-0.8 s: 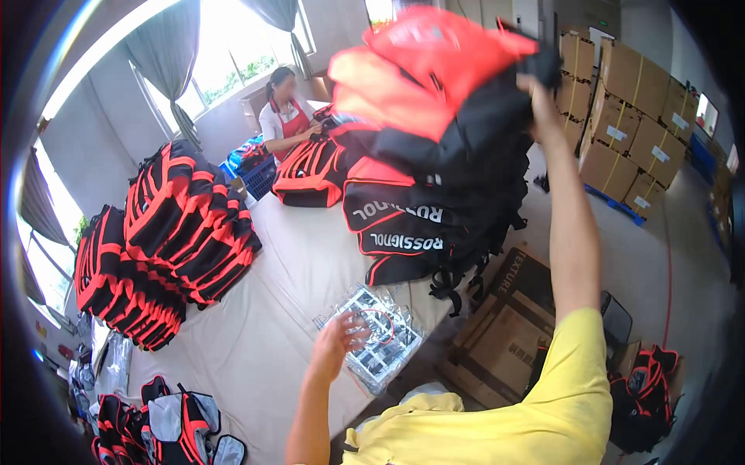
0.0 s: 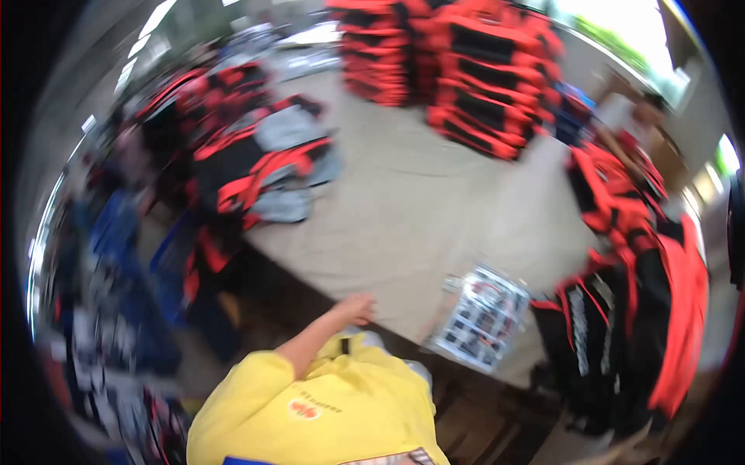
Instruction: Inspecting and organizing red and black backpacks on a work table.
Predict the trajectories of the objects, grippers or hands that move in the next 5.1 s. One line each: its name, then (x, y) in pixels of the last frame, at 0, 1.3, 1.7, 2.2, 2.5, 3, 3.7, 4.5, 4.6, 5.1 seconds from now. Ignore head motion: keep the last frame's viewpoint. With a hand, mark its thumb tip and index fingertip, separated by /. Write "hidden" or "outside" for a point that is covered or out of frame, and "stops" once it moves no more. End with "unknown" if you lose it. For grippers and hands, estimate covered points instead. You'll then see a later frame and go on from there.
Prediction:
red and black backpack with silver-lined flaps: (250, 165) (248, 170) (357, 239) (346, 233) (344, 215) (356, 201) (334, 199) (323, 188) (323, 190) (326, 197)
left hand: (375, 298)/(375, 305) (308, 186)/(316, 185) (306, 286)/(308, 289) (310, 284)/(290, 253) (282, 246)/(283, 240) (345, 200)/(341, 182) (288, 232)/(292, 230) (264, 253)/(268, 234) (261, 249)/(263, 238) (260, 258)/(259, 254)
right hand: (651, 326)/(632, 319) (421, 324)/(427, 323) (391, 325)/(394, 341) (348, 279)/(374, 263) (362, 267)/(386, 255) (391, 268)/(403, 268) (318, 241)/(324, 235) (323, 234)/(325, 232) (316, 234)/(318, 231) (318, 234)/(319, 232)

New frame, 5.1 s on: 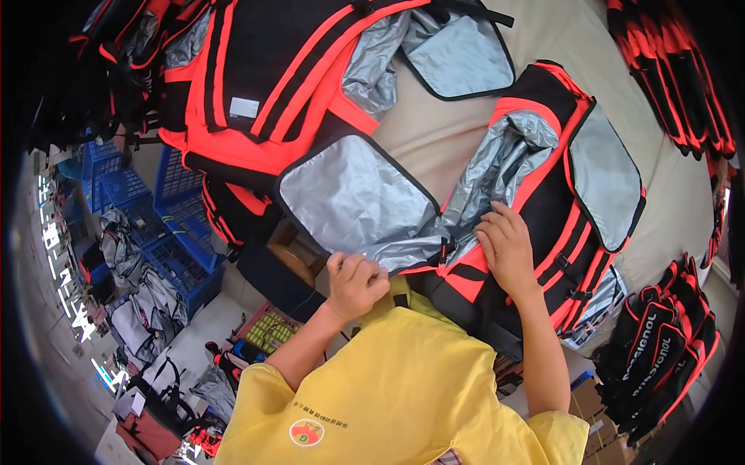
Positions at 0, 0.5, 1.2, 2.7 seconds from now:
red and black backpack with silver-lined flaps: (536, 212) (539, 200) (546, 202) (566, 209)
left hand: (379, 276)/(381, 279) (399, 275)/(394, 261) (494, 195)/(505, 171) (589, 142)/(594, 117)
right hand: (482, 234)/(483, 228) (477, 238)/(479, 232) (524, 173)/(523, 176) (609, 175)/(625, 169)

